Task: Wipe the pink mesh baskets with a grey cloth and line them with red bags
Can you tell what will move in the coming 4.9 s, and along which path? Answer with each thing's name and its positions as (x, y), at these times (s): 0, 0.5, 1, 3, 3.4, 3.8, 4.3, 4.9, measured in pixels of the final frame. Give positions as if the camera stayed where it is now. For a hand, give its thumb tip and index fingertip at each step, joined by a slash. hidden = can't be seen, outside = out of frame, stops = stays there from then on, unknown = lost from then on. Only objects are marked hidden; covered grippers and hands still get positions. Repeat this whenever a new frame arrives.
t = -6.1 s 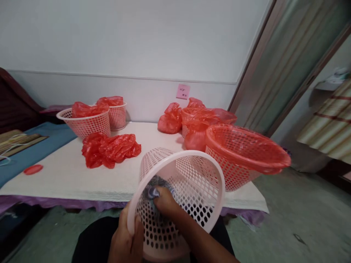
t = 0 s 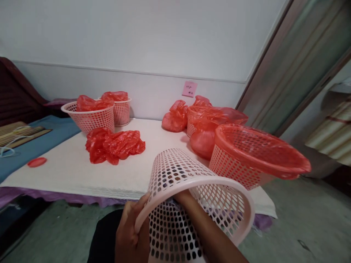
pink mesh basket: (189, 205) (185, 205) (184, 203) (197, 202) (192, 198) (183, 198) (180, 197) (155, 184)
grey cloth: hidden (174, 202) (180, 212) (175, 185) (169, 190) (186, 195) (194, 197) (198, 212)
left hand: (147, 213)/(149, 197) (142, 203)/(144, 189) (142, 197)/(147, 184) (157, 204)/(157, 193) (151, 196)/(154, 187) (144, 191)/(148, 182) (142, 189)/(145, 181) (122, 184)/(117, 180)

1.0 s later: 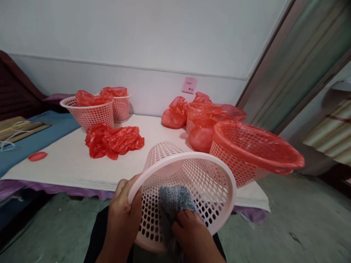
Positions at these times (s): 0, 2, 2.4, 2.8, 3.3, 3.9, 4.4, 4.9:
pink mesh basket: (180, 194) (192, 194) (188, 190) (180, 190) (176, 189) (153, 177) (158, 176) (146, 166)
grey cloth: (177, 205) (172, 179) (167, 184) (183, 188) (190, 190) (193, 203) (189, 201) (194, 197)
left hand: (139, 188)/(145, 176) (154, 196)/(154, 185) (148, 188)/(151, 180) (142, 183)/(145, 175) (140, 182)/(143, 174) (121, 177)/(116, 174) (135, 199)/(123, 180) (145, 201)/(156, 181)
right hand: (170, 234)/(173, 232) (158, 180)/(160, 173) (164, 192)/(162, 188) (186, 200)/(183, 202) (205, 197)/(199, 197) (211, 206)/(205, 193) (203, 200)/(197, 191) (208, 201)/(204, 192)

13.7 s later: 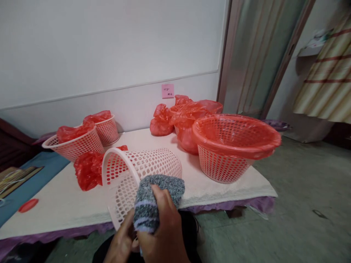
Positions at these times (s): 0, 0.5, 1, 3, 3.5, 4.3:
pink mesh basket: hidden hidden (135, 182) hidden (137, 188) (145, 178)
grey cloth: (156, 197) (167, 186) (157, 198) (182, 191) (157, 194) (141, 214)
right hand: (148, 226)/(150, 186) (167, 203)/(162, 177) (153, 221)/(150, 191) (180, 190)/(182, 176) (153, 220)/(148, 187) (135, 231)/(135, 202)

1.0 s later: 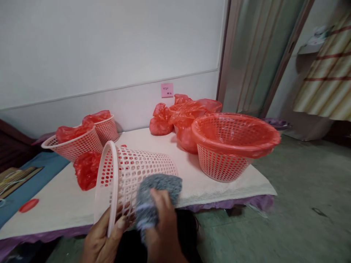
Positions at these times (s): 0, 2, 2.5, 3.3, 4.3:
pink mesh basket: (134, 181) hidden (137, 188) (143, 177) hidden
grey cloth: (156, 197) (181, 190) (156, 194) (140, 213) (178, 187)
right hand: (152, 220)/(149, 190) (180, 189)/(181, 175) (152, 219)/(147, 187) (134, 230)/(134, 202) (173, 200)/(174, 177)

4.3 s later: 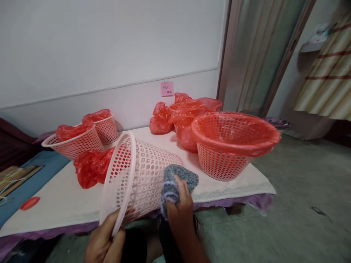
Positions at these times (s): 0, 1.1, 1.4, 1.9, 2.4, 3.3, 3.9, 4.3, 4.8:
pink mesh basket: hidden (135, 178) (134, 177) (141, 178) (139, 184) (135, 190) (139, 178) (131, 188) (137, 188)
grey cloth: (177, 186) (150, 207) (144, 212) (152, 213) (162, 197) (174, 183) (142, 211) (161, 196) (169, 185)
right hand: (172, 198)/(173, 176) (147, 226)/(152, 194) (132, 250)/(138, 202) (143, 235)/(151, 201) (161, 222)/(160, 188) (170, 201)/(168, 178) (129, 245)/(133, 207) (156, 223)/(159, 191) (165, 205)/(164, 180)

